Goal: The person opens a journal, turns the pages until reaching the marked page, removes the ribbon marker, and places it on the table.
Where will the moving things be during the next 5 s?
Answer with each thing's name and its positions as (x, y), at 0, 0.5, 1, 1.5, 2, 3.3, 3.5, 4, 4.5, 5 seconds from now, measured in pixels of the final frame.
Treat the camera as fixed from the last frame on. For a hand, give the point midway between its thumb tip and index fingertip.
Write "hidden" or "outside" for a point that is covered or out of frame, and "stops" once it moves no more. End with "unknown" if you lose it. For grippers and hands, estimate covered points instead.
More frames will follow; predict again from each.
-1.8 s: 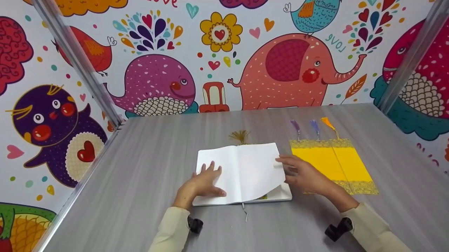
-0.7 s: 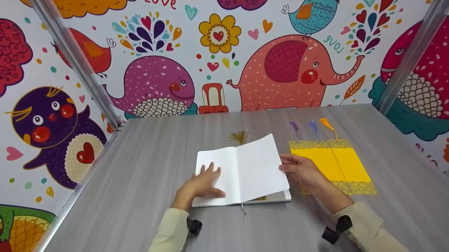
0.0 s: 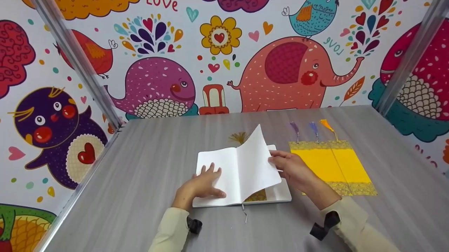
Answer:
yellow bookmark with olive tassel: (256, 195) (256, 195) (256, 195) (256, 195) (256, 195) (256, 195) (256, 195) (256, 195) (251, 171) (249, 172)
left hand: (223, 185) (217, 169) (201, 153) (205, 155) (218, 170) (223, 181) stops
right hand: (267, 159) (249, 165) (234, 181) (234, 198) (235, 203) (239, 187) (244, 177) (251, 167) (250, 170) (252, 174)

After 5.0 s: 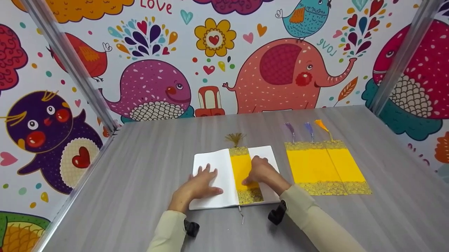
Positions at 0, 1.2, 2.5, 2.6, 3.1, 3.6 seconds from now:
yellow bookmark with olive tassel: (243, 174) (242, 172) (258, 163) (265, 162) (297, 147) (336, 134)
right hand: (248, 176) (246, 175) (264, 157) (270, 156) (304, 143) (342, 132)

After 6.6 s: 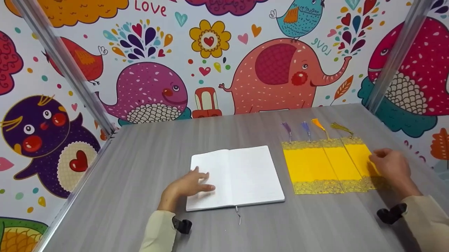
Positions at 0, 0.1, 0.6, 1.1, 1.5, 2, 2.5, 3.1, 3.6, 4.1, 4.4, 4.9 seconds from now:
green journal with white pages: (233, 177) (233, 177) (233, 176) (233, 176) (233, 176) (234, 175) (233, 174) (237, 174) (246, 174) (254, 171) stops
left hand: (211, 185) (212, 183) (203, 172) (195, 166) (190, 167) (190, 165) (198, 158) (208, 154) (224, 153) (241, 163) (251, 176) (253, 189)

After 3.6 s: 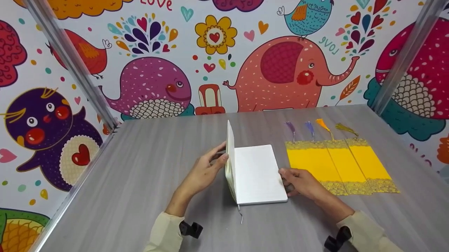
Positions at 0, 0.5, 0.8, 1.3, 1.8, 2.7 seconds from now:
green journal with white pages: (249, 173) (256, 170) (257, 168) (258, 169) (259, 171) (258, 174)
left hand: (227, 152) (244, 162) (254, 175) (256, 188) (251, 194) (247, 198)

